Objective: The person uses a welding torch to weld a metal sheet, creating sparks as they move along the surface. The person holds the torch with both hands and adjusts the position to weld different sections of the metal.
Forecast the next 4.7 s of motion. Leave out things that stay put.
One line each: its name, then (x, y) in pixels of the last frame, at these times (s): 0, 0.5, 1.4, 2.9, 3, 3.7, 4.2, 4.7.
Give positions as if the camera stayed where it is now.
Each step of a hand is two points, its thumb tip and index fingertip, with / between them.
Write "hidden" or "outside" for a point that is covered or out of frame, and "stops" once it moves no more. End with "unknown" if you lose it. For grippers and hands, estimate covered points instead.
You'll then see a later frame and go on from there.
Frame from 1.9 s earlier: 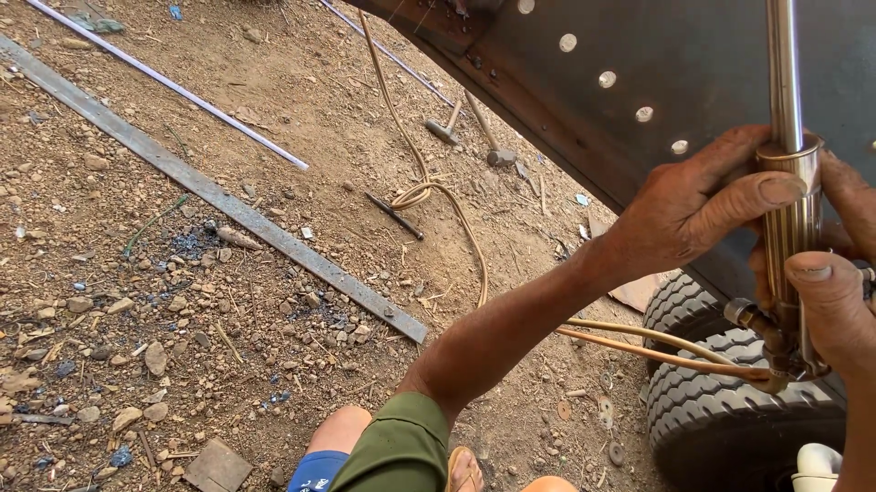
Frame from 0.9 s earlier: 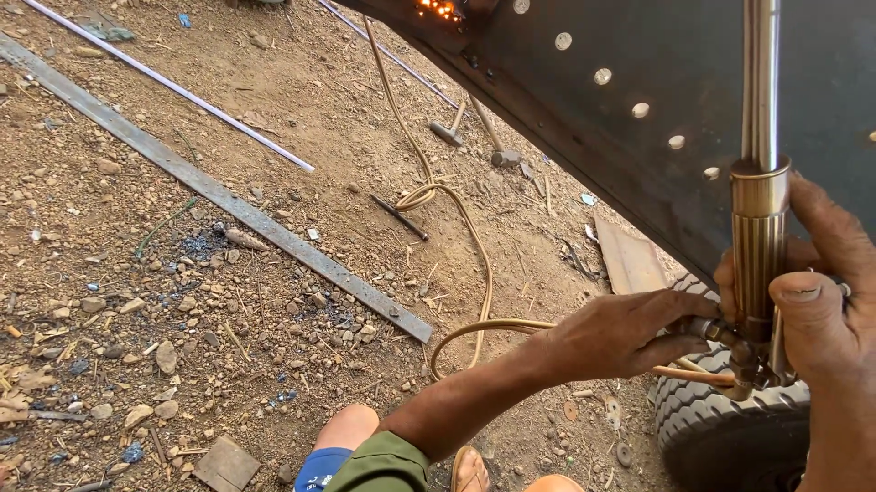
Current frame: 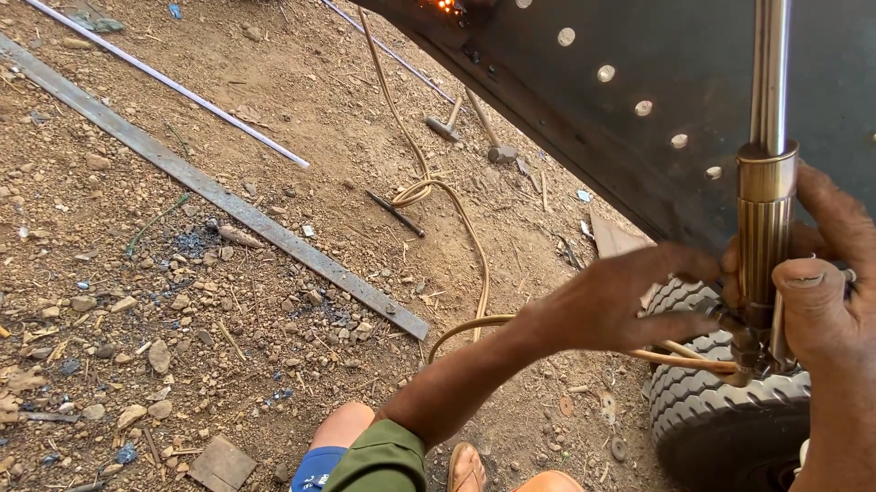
left hand: (705, 330)/(717, 278) (758, 186)/(781, 132) (751, 184)/(773, 127) (750, 190)/(770, 135) (748, 187)/(772, 134) (743, 183)/(770, 127) (749, 183)/(770, 134) (747, 182)/(771, 126)
right hand: (784, 272)/(783, 162) (769, 261)/(782, 156) (770, 254)/(785, 154) (762, 255)/(783, 161) (756, 258)/(783, 159) (741, 247)/(788, 162) stops

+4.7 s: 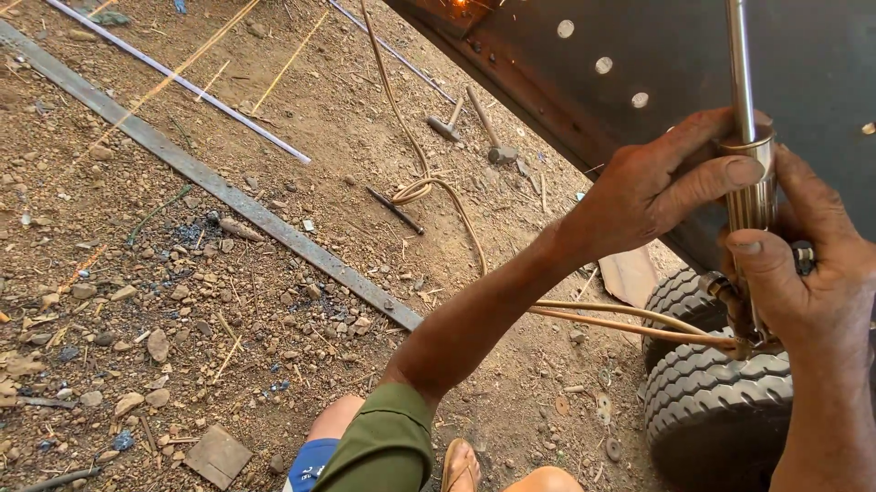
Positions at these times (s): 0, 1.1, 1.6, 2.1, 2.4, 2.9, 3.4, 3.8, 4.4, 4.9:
metal gas welding torch: (747, 164) (749, 161) (713, 262) (624, 178) (619, 162) (618, 157) (619, 160) (616, 162) (624, 180) (624, 166)
left hand: (738, 171)/(762, 119) (740, 166)/(763, 116) (700, 288)/(728, 222) (619, 178)/(632, 137) (609, 159)/(623, 126) (602, 151)/(618, 127) (602, 149)/(621, 117) (603, 151)/(619, 122) (614, 181)/(624, 141) (627, 168)/(632, 117)
right hand: (737, 232)/(778, 153) (735, 229)/(774, 149) (709, 352)/(740, 265) (630, 244)/(655, 202) (622, 228)/(654, 184) (613, 234)/(651, 183) (612, 248)/(659, 190) (606, 246)/(652, 189) (607, 269)/(653, 212) (608, 249)/(651, 190)

